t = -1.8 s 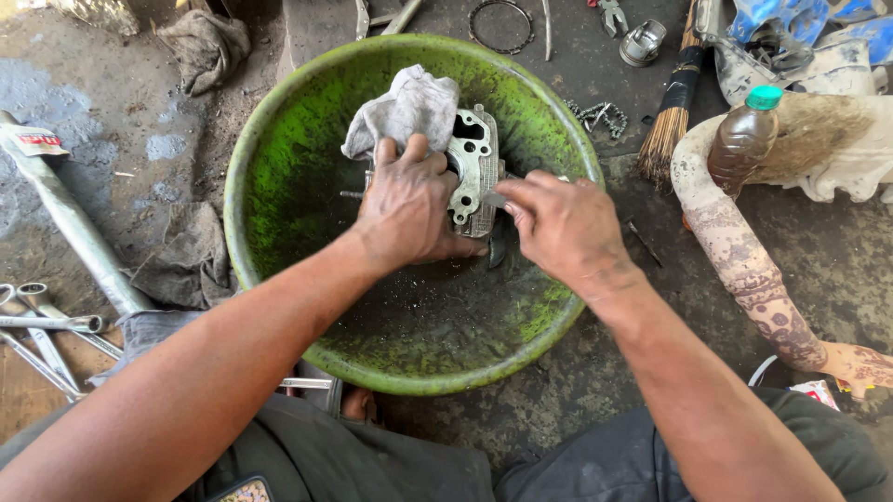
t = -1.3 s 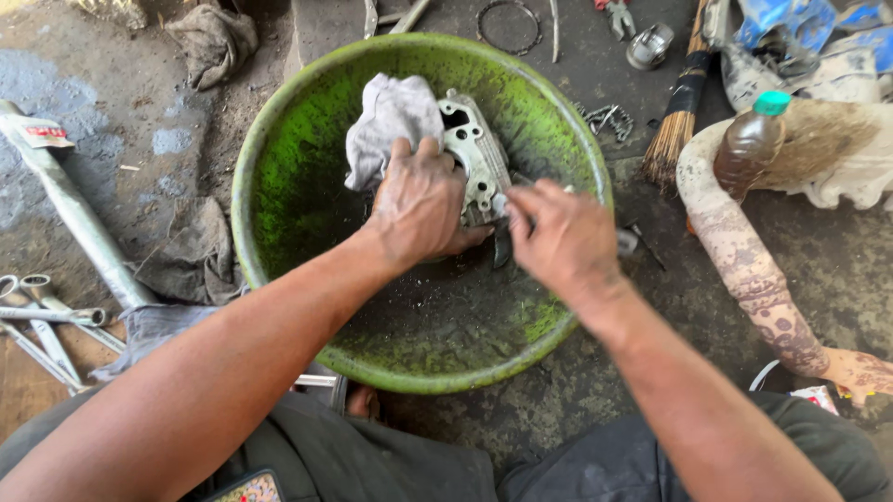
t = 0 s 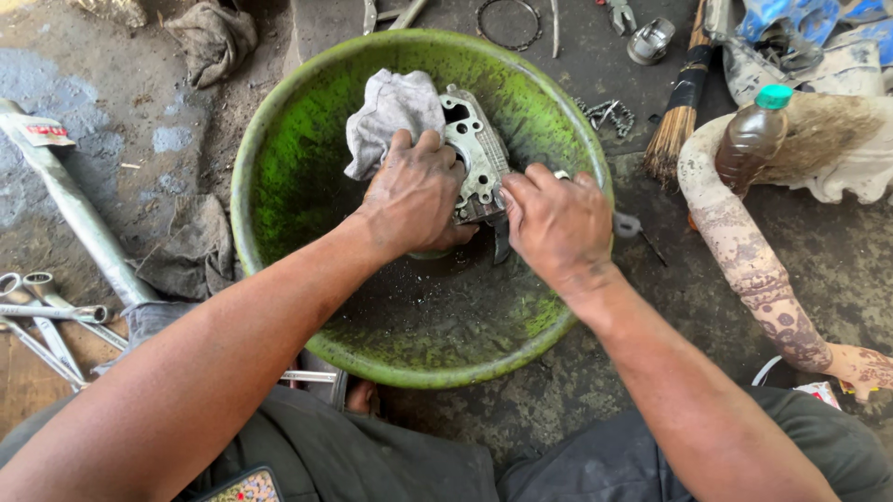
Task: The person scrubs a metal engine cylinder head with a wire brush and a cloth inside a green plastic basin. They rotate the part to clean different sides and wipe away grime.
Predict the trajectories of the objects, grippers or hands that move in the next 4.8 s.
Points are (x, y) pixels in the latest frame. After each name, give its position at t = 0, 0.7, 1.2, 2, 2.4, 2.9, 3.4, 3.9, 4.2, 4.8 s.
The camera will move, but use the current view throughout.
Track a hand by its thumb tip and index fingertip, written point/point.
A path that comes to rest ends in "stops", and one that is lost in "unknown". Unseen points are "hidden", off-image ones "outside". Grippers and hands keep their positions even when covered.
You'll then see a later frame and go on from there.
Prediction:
white cloth: (392, 116) (392, 113) (389, 114) (392, 115) (389, 111) (387, 114) (391, 111) (390, 109) (393, 117) (358, 111)
flat metal scraper blade: (565, 211) (571, 206) (568, 211) (489, 225) (491, 220) (496, 234) (507, 216) (660, 287) (591, 358) (591, 358)
left hand: (468, 242)/(443, 183) (466, 243)/(441, 184) (468, 239)/(441, 183) (466, 238)/(442, 185) (465, 238)/(440, 181) (464, 239)/(439, 180) (466, 240)/(434, 183) (464, 241)/(437, 182) (456, 243)/(430, 198) (451, 250)/(440, 118)
right hand: (504, 189)/(506, 181) (501, 200)/(509, 198) (500, 189)/(504, 188) (489, 247)/(480, 218) (499, 230)/(487, 219) (470, 235)/(476, 201) (509, 215)/(520, 222) (633, 265)/(632, 254) (563, 193)/(552, 163) (582, 164)/(590, 150)

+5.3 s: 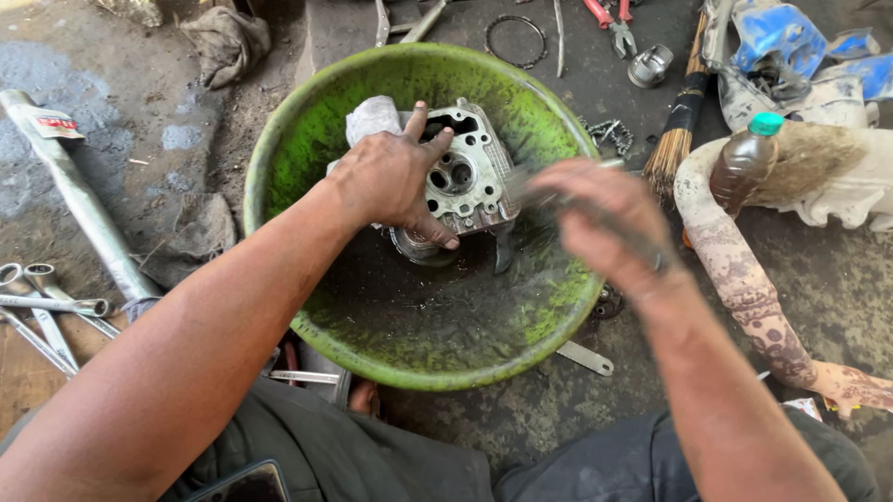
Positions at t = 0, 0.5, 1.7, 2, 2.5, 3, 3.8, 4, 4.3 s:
white cloth: (373, 121) (370, 123) (380, 123) (378, 122) (375, 119) (374, 119) (388, 131) (388, 126) (389, 121)
dark-handled cleaning brush: (586, 212) (517, 262) (563, 224) (527, 259) (599, 200) (514, 265) (511, 276) (578, 201) (548, 216)
left hand: (449, 252)/(442, 134) (446, 249)/(435, 131) (456, 252)/(443, 128) (453, 257)/(436, 133) (454, 251)/(440, 123) (447, 257)/(436, 130) (454, 269)/(443, 169) (441, 258)/(431, 195) (414, 247)/(454, 189)
right hand: (562, 202)/(531, 196) (505, 224)/(479, 227) (545, 200)/(529, 186) (510, 225)/(497, 217) (568, 184)/(548, 171) (514, 218)/(493, 215) (510, 212)/(489, 212) (550, 173)/(534, 169) (513, 208)/(497, 203)

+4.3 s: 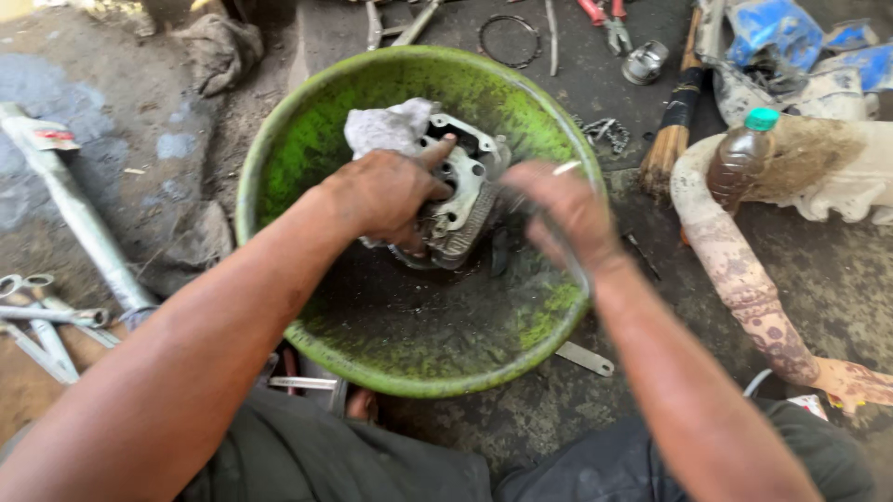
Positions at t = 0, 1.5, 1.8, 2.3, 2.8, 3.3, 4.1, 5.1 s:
white cloth: (385, 130) (382, 128) (377, 123) (367, 137) (371, 145) (370, 144) (372, 141) (354, 491)
dark-handled cleaning brush: (544, 223) (533, 240) (516, 244) (503, 282) (572, 209) (521, 261) (561, 219) (529, 225)
left hand: (411, 255)/(451, 196) (364, 234)/(435, 197) (361, 227)/(432, 195) (388, 276)/(430, 189) (409, 261)/(427, 202) (407, 263)/(436, 199) (416, 259)/(437, 191) (411, 354)/(421, 249)
right hand: (509, 216)/(493, 210) (538, 230)/(512, 212) (499, 245)/(476, 229) (497, 252)/(481, 250) (550, 209)/(523, 193) (510, 227)/(485, 224) (535, 194)/(540, 197) (522, 225)/(501, 203)

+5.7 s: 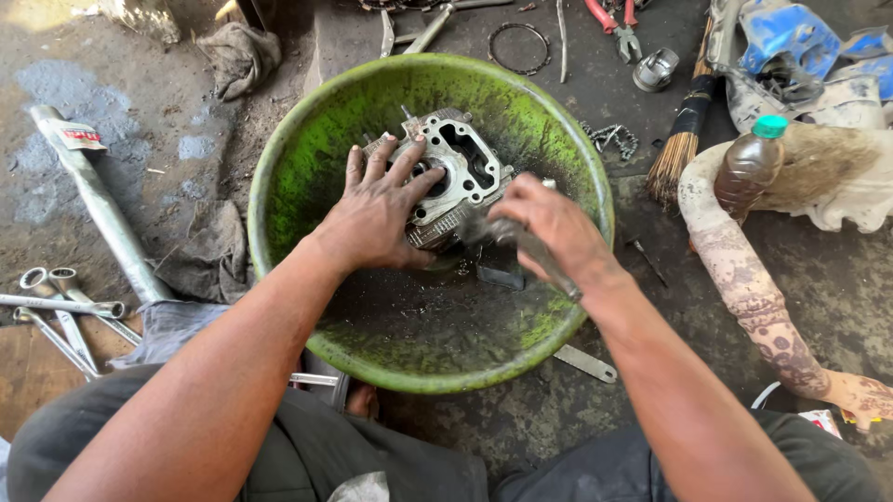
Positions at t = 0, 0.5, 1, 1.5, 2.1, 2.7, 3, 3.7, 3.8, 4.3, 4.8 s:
metal engine cylinder head: (433, 181) (431, 179) (434, 177) (436, 172) (433, 166) (404, 173) (430, 201) (421, 193) (424, 194) (433, 172) (432, 188)
dark-handled cleaning brush: (523, 244) (565, 210) (515, 252) (556, 214) (543, 194) (533, 209) (512, 257) (605, 169) (555, 197) (507, 219) (596, 181)
left hand: (429, 271)/(435, 167) (430, 262)/(431, 183) (432, 265)/(433, 183) (428, 267)/(435, 175) (455, 258)/(438, 172) (376, 113)/(387, 132) (437, 165)/(414, 172) (390, 133)/(415, 155) (400, 131)/(416, 163) (478, 183)/(409, 152) (406, 131)/(431, 168)
right hand: (521, 240)/(495, 226) (545, 196)/(540, 188) (503, 231)/(490, 228) (551, 212)/(540, 192) (510, 197)/(512, 204) (517, 214)/(516, 186) (509, 263)/(497, 250) (563, 178)/(551, 176) (515, 198)/(510, 182) (477, 251)/(478, 257) (540, 170)/(551, 141)

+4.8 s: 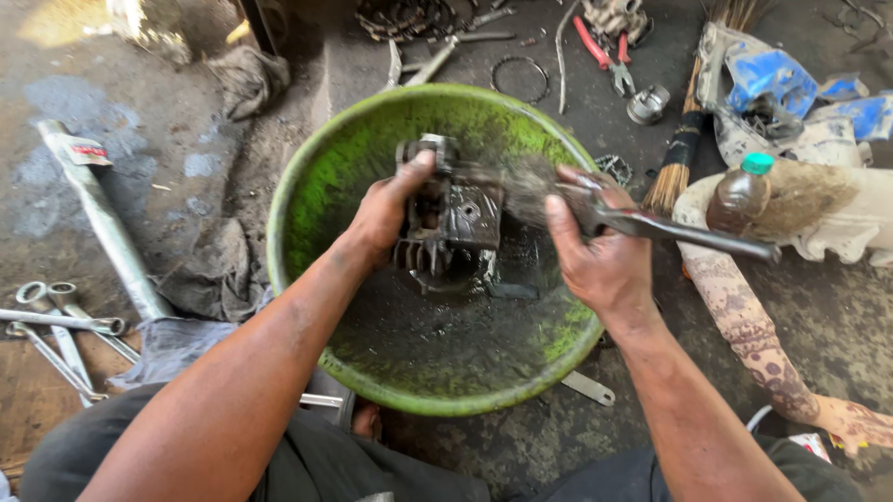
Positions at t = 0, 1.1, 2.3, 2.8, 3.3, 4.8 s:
dark-handled cleaning brush: (607, 213) (497, 179) (486, 168) (509, 152) (472, 134) (471, 183)
left hand: (424, 157)/(442, 191) (460, 186)/(443, 198) (444, 196)/(438, 203) (447, 205)/(427, 203) (454, 209)/(424, 204) (448, 203)/(426, 198)
right hand: (555, 200)/(564, 174) (485, 179)/(494, 173) (481, 165)/(491, 155) (500, 168)/(509, 166) (476, 164)/(490, 162) (481, 199)/(495, 197)

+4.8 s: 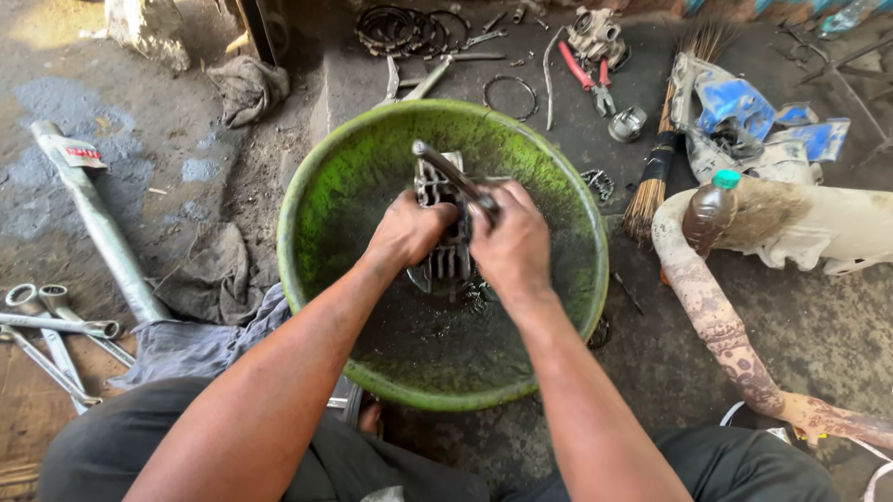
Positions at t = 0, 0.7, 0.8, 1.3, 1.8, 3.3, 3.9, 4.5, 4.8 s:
metal engine cylinder head: (445, 222) (446, 225) (446, 225) (443, 222) (445, 223) (454, 219) (438, 206) (436, 221) (427, 226)
dark-handled cleaning brush: (472, 191) (479, 169) (474, 145) (476, 176) (480, 196) (561, 207) (533, 187) (556, 164) (508, 219)
left hand: (449, 210)/(424, 206) (450, 213)/(420, 208) (450, 214)/(421, 209) (448, 212)/(418, 208) (452, 212)/(422, 206) (448, 208)/(426, 202) (450, 182)/(391, 143) (429, 202)/(431, 164) (429, 210)/(440, 178)
right hand: (482, 207)/(495, 205) (480, 194)/(495, 184) (474, 183)/(490, 176) (474, 193)/(482, 195) (479, 224)/(487, 219) (540, 216)/(556, 208) (483, 205)/(489, 198) (522, 183)/(543, 173) (481, 223)/(473, 214)

